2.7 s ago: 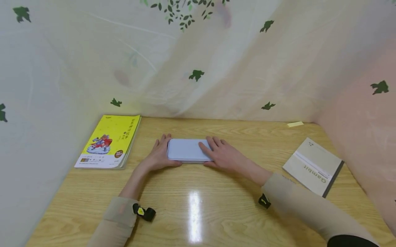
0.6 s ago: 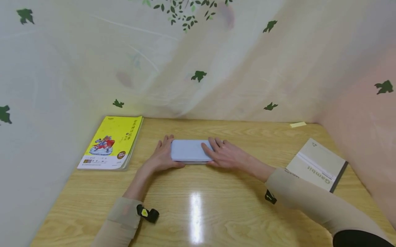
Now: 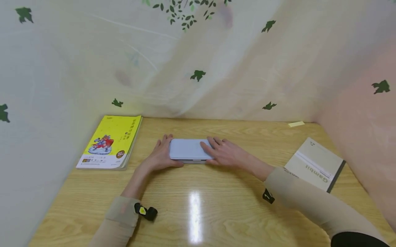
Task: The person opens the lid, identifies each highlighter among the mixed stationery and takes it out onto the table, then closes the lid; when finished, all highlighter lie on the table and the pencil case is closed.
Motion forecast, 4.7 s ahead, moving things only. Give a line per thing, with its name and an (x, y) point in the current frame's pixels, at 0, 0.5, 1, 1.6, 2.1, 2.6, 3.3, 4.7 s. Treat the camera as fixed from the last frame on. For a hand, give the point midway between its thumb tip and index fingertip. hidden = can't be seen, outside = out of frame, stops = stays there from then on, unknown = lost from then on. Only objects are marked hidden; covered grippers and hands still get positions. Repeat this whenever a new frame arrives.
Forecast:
light blue pencil case: (196, 150) (195, 150) (195, 150) (196, 150) (195, 149) (196, 147) (197, 142) (197, 141)
right hand: (204, 153) (205, 152) (205, 149) (204, 149) (205, 144) (207, 135) (212, 122) (218, 122)

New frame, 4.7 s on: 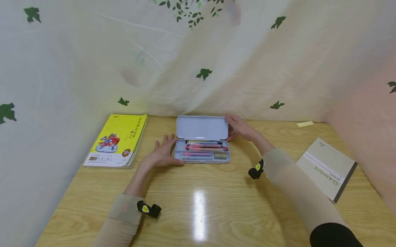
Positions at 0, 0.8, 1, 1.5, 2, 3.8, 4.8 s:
right hand: (224, 122) (227, 120) (234, 117) (227, 128) (213, 143) (211, 148) (210, 148)

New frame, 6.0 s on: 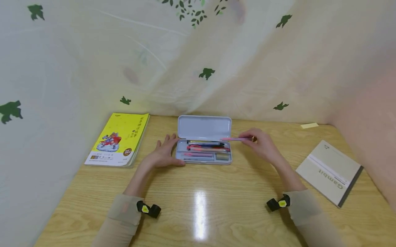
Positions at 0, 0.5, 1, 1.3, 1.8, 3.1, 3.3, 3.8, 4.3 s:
pink and purple highlighter: (236, 139) (256, 133) (256, 137) (253, 140) stops
right hand: (241, 140) (260, 134) (261, 137) (259, 139) stops

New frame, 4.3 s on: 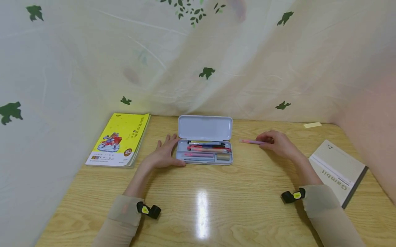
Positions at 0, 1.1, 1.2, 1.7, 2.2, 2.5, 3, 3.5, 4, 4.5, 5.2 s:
coral and tan highlighter: (207, 150) (207, 150) (207, 150) (207, 150) (206, 150) (207, 150) (207, 149) (207, 147) (216, 145) (236, 146) (254, 147)
right hand: (259, 142) (218, 140) (215, 143) (212, 149) (212, 150) (212, 151) (213, 150) (215, 147) (225, 145) (242, 145) (262, 148)

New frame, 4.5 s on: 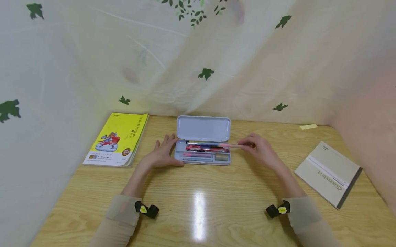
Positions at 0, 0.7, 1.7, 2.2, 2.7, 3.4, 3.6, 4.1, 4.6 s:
coral and tan highlighter: (235, 146) (252, 148) stops
right hand: (240, 146) (259, 148) (258, 151) (259, 151) (258, 152) (258, 151) (258, 150) (249, 141) (215, 138)

